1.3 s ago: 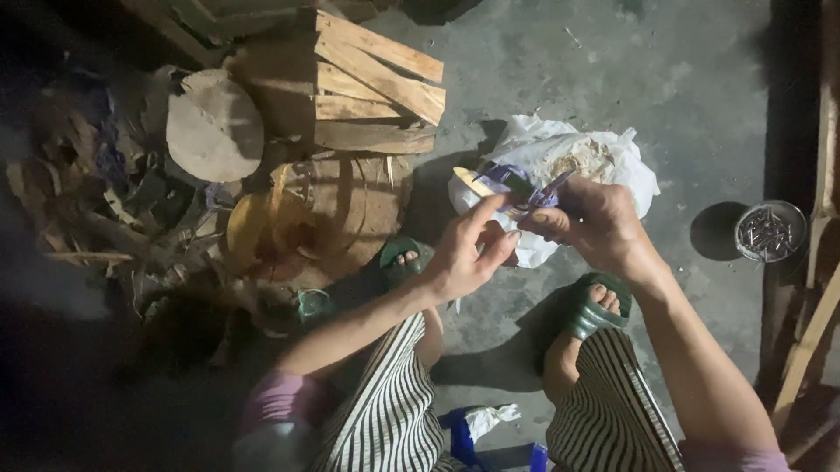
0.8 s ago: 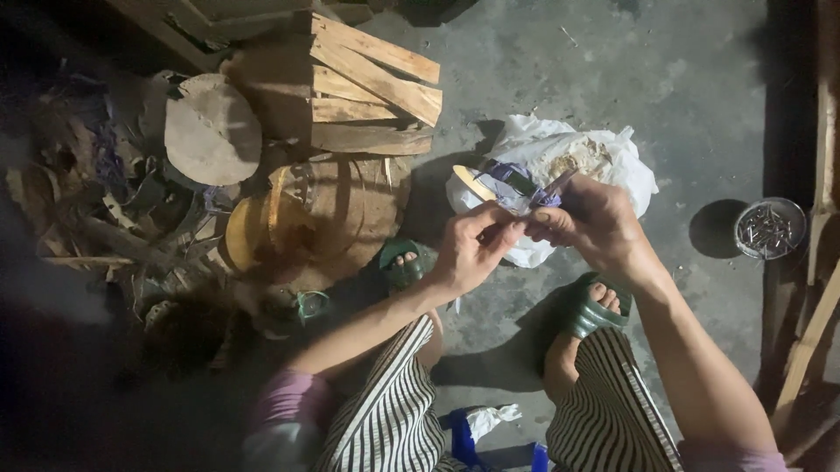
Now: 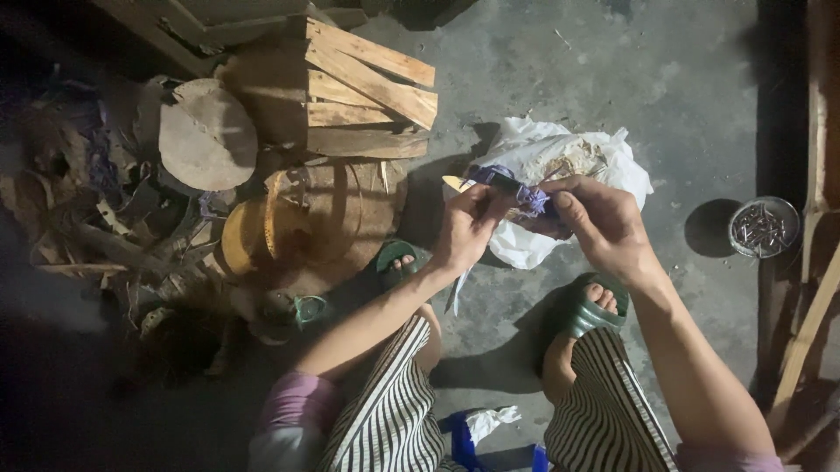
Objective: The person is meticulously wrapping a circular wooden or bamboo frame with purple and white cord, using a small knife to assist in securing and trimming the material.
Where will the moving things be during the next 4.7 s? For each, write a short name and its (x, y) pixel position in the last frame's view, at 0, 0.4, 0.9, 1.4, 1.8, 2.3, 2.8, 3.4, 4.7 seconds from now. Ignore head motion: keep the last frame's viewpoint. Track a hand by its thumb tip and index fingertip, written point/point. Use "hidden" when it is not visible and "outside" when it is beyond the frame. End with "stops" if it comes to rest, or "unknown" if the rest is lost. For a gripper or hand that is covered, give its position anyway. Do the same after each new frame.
round bamboo frame wrapped with purple and white cord: (516, 197) (519, 197) (507, 200) (497, 207) (488, 212) (479, 217) (476, 223) (494, 220) (490, 208)
left hand: (508, 201)/(504, 212) (508, 205)/(509, 210) (491, 219)/(501, 210) (488, 238)/(501, 230) (481, 241)/(492, 230) (484, 256)/(487, 243) (462, 246)/(462, 233) (483, 232)/(487, 224) (483, 213)/(481, 228)
right hand: (557, 196)/(541, 194) (552, 187)/(529, 187) (542, 182)/(526, 185) (528, 189)/(511, 194) (508, 196)/(499, 204) (501, 201)/(496, 211) (496, 205)/(493, 218) (501, 204)/(499, 218) (509, 220)/(509, 193)

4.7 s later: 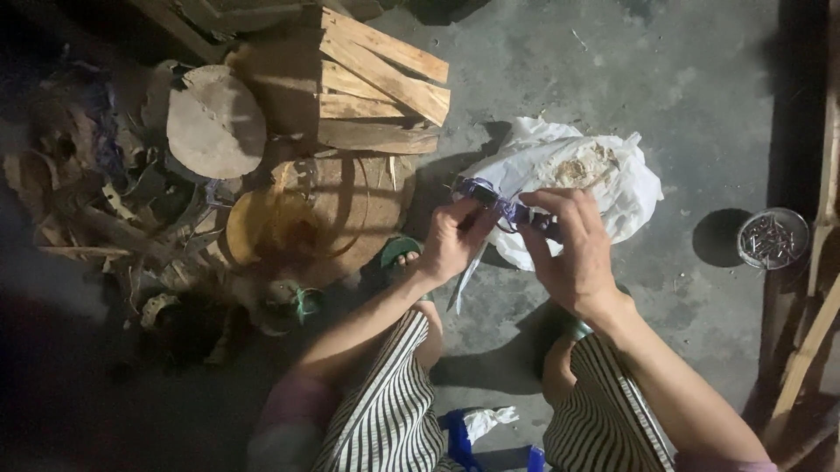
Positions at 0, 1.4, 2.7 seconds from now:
left hand: (495, 212)/(491, 226) (494, 235)/(503, 230) (487, 230)/(497, 229)
right hand: (522, 220)/(524, 193) (515, 219)/(523, 201) (534, 223)/(534, 232)

